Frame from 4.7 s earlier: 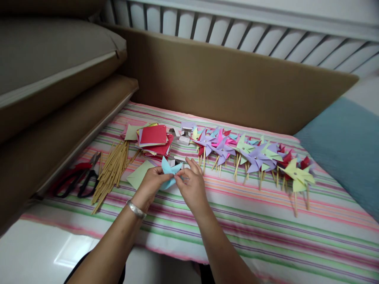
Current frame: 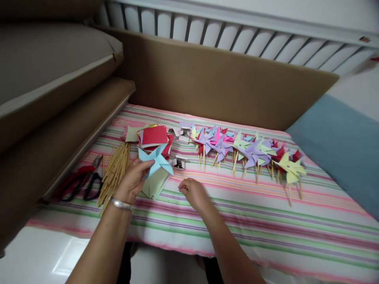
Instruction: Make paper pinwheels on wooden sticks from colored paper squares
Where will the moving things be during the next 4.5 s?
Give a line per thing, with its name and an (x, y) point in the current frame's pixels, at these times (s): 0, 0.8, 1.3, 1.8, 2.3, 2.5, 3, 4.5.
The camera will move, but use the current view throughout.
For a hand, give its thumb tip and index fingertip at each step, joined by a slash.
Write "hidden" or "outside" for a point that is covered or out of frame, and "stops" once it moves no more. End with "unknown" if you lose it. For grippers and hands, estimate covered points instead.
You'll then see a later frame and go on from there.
light blue paper pinwheel: (156, 161) (173, 164) (179, 167) (178, 167) (179, 167) (181, 168) (182, 169) (179, 168)
left hand: (157, 161)/(155, 161) (177, 164)/(175, 161) (184, 166)/(183, 164) (183, 167)/(182, 165) (184, 168)/(183, 164) (185, 169)/(184, 166) (186, 170)/(186, 165) (181, 168)/(180, 165)
right hand: (182, 189)/(178, 190) (185, 169)/(183, 170) (185, 170)/(183, 171) (185, 169)/(183, 171) (185, 170)/(184, 171) (186, 170)/(185, 171) (186, 170)/(187, 172) (192, 168)/(193, 162)

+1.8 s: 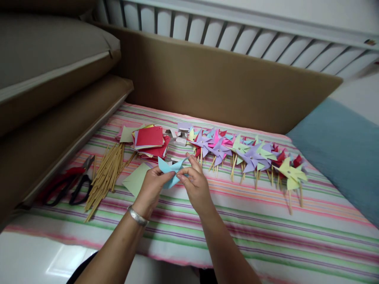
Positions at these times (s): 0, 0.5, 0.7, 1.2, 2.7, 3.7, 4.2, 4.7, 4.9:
light blue paper pinwheel: (172, 171) (172, 171) (174, 172) (176, 174) (172, 173) (140, 192) (131, 190) (185, 191) (194, 191)
left hand: (177, 171)/(176, 169) (178, 172)/(178, 169) (179, 174)/(178, 171) (180, 176)/(180, 170) (174, 173)/(173, 169) (139, 193)/(147, 187) (128, 190)/(134, 187) (182, 190)/(182, 189) (191, 188)/(192, 188)
right hand: (179, 174)/(177, 175) (179, 175)/(178, 175) (180, 175)/(179, 176) (180, 175)/(181, 176) (186, 173)/(188, 166) unknown

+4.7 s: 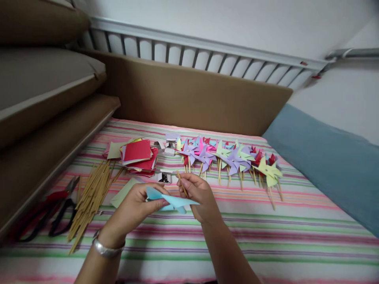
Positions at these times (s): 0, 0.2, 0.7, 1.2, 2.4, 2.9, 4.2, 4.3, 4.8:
light blue paper pinwheel: (172, 202) (181, 201) (182, 198) (179, 197) stops
wooden stick: (182, 185) (188, 182) (181, 182) (174, 185) (173, 185) stops
left hand: (169, 201)/(170, 201) (178, 198)/(179, 198) (176, 196)/(177, 196) (173, 192)/(174, 190) stops
right hand: (181, 180)/(179, 178) (187, 176)/(184, 174) (183, 182)/(182, 180) (177, 184)/(176, 185) (177, 185)/(175, 186) stops

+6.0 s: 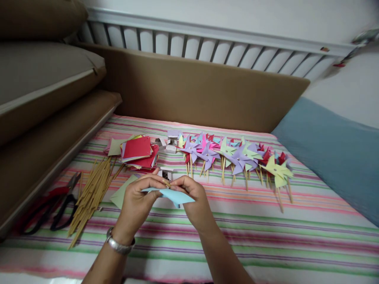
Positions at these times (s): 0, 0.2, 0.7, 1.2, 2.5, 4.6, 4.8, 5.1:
light blue paper pinwheel: (173, 196) (173, 196) (171, 195) (172, 193) (163, 196) (223, 155) stops
wooden stick: (168, 185) (168, 186) (166, 184) (166, 185) (160, 185) (221, 178) stops
left hand: (167, 188)/(168, 190) (166, 189)/(168, 191) (164, 188)/(166, 189) (165, 187)/(164, 188) (161, 190)/(153, 184) unknown
right hand: (172, 185)/(172, 189) (172, 185)/(172, 189) (170, 187)/(171, 189) (169, 187)/(170, 189) (167, 193)/(163, 185) (222, 191)/(223, 186) (202, 208)/(199, 204) (170, 206)/(166, 199)

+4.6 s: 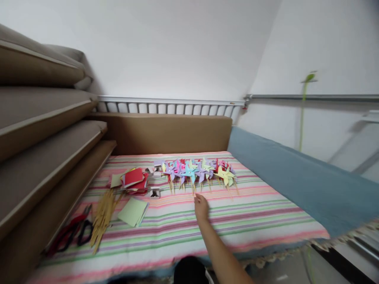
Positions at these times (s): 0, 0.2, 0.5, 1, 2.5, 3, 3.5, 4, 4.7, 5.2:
light green paper square: (133, 211) (133, 211) (133, 211) (133, 211) (162, 199) (164, 200) (163, 205) (163, 203) (165, 206) (155, 207)
right hand: (194, 195)/(195, 192) (181, 206)/(180, 205) (161, 206)/(158, 205) (160, 203)/(157, 203) (165, 201)/(164, 200) (170, 202)/(167, 199) (171, 206)/(170, 200) (173, 205)/(171, 200) (170, 211)/(166, 211) (169, 216)/(164, 213)

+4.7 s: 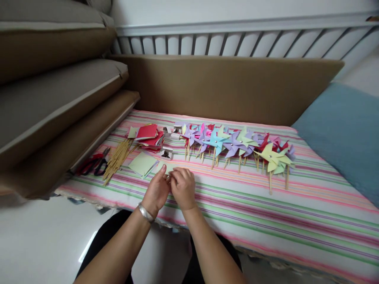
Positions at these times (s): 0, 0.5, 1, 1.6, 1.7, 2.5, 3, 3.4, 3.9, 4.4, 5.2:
light green paper square: (168, 169) (158, 166) (166, 169) (169, 170) (169, 170) (172, 179) (174, 179) (158, 171) (158, 171) (168, 174) (168, 176)
left hand: (167, 166)/(170, 172) (154, 166)/(156, 160) (162, 170)/(164, 167) (168, 172)/(169, 172) (170, 172)/(171, 174) (175, 180)/(172, 172) (174, 180)/(173, 180) (158, 171)/(155, 172) (159, 172)/(156, 173) (169, 177)/(168, 179) (169, 180)/(169, 178)
right hand: (173, 175)/(168, 174) (169, 180)/(164, 176) (170, 177)/(169, 177) (174, 174)/(174, 175) (175, 173)/(174, 175) (175, 178)/(179, 162) (174, 177)/(178, 163) (175, 176)/(171, 169) (169, 183)/(164, 183) (170, 178)/(169, 179) (174, 178)/(175, 170)

